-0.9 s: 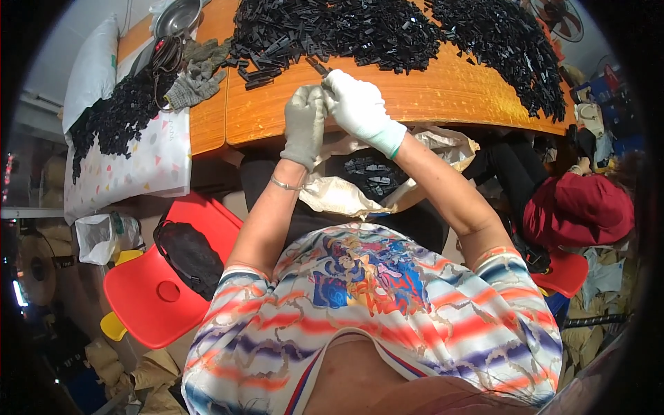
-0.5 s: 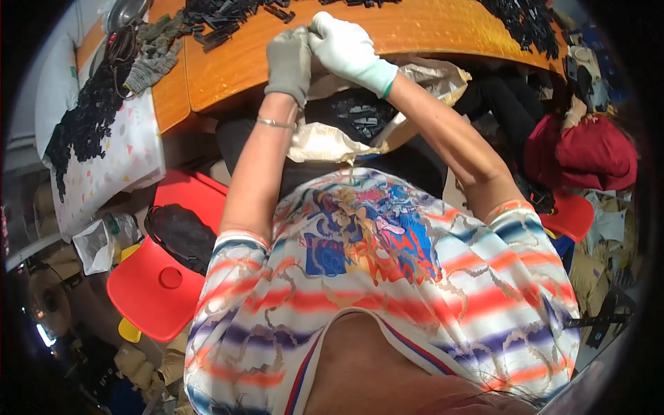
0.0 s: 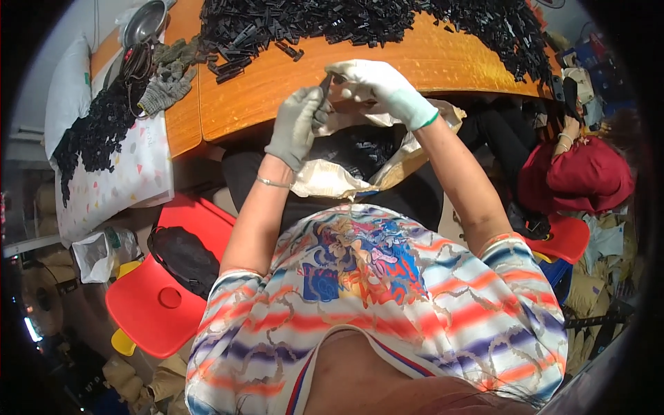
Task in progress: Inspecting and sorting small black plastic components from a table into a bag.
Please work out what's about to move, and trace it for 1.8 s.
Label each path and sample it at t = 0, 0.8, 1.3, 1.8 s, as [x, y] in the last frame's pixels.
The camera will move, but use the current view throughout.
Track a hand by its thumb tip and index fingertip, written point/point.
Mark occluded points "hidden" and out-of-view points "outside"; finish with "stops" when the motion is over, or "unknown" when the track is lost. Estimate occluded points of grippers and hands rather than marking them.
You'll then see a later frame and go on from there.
small black plastic component: [288, 50] [289, 47] [291, 54] [294, 63]
left hand: [318, 88]/[324, 93] [289, 70]/[291, 58] [288, 53]/[276, 46] [298, 73]/[302, 64]
right hand: [347, 72]/[333, 72] [297, 53]/[302, 54] [306, 61]/[313, 57] [299, 48]/[306, 52]

